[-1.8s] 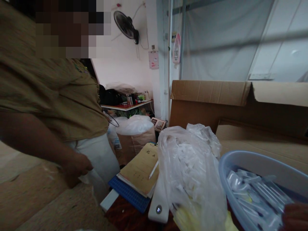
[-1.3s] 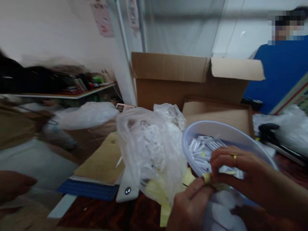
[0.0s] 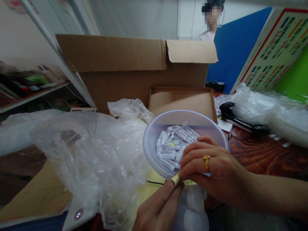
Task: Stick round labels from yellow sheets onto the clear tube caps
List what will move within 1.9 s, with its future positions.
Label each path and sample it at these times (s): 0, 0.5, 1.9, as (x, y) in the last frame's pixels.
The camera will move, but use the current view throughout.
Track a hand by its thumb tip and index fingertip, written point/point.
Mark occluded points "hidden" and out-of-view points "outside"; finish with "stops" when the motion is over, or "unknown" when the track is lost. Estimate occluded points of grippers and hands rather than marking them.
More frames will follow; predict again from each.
yellow sheet of round labels: (187, 182) (195, 180) (196, 206)
bunch of clear capped tubes: (192, 209) (189, 208) (178, 203)
left hand: (172, 204)/(186, 183) (170, 199)/(184, 184) (182, 195)/(187, 184)
right hand: (182, 172)/(182, 183) (183, 171)/(185, 178) (179, 181)/(183, 182)

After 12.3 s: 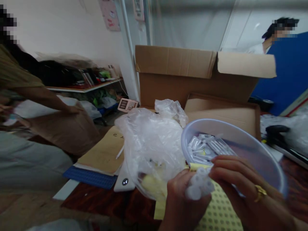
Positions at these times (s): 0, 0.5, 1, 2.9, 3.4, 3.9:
yellow sheet of round labels: (220, 205) (218, 217) (217, 219) hidden hidden (154, 195)
bunch of clear capped tubes: (200, 184) (198, 185) (199, 184) hidden hidden (118, 191)
left hand: (200, 191)/(202, 193) (202, 185)/(207, 190) (202, 185)/(206, 192) unknown
right hand: (221, 181)/(211, 179) (225, 200)/(203, 190) (234, 204)/(208, 193) (165, 177)/(154, 163) (174, 161)/(172, 152) (162, 150)/(159, 149)

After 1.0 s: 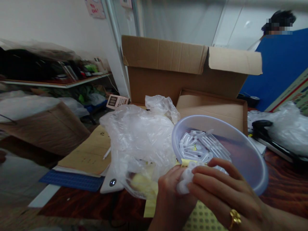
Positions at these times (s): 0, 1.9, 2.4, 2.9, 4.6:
yellow sheet of round labels: (202, 215) hidden hidden (141, 195) hidden
bunch of clear capped tubes: (186, 181) hidden hidden (100, 195) hidden
right hand: (215, 202)/(192, 192) (149, 178)/(136, 165) (163, 158)/(162, 150) (149, 149)/(147, 148) unknown

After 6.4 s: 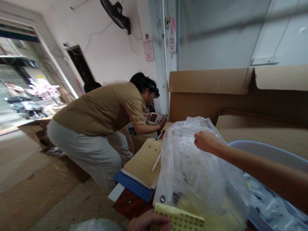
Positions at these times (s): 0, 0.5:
large translucent plastic bag of tubes: (200, 168) (194, 169)
right hand: (193, 143)/(198, 142) (187, 146)/(191, 145)

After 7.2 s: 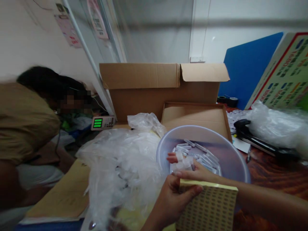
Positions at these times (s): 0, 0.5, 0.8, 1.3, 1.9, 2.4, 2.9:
yellow sheet of round labels: (209, 207) (219, 216) (189, 203) (194, 207) (195, 215) (205, 226) hidden
bunch of clear capped tubes: (182, 164) (168, 169) (159, 173) (157, 185) (159, 186) (175, 205) hidden
left hand: (204, 188)/(201, 189) (203, 206)/(203, 199) (181, 184)/(180, 187) (181, 193)/(183, 208) (182, 194)/(183, 196) (186, 211)/(193, 206) unknown
right hand: (177, 176)/(169, 157) (173, 177)/(162, 191) (190, 141)/(182, 144) (196, 176)/(193, 181) (197, 181)/(199, 184) (189, 187)/(192, 188) (188, 188)/(190, 179)

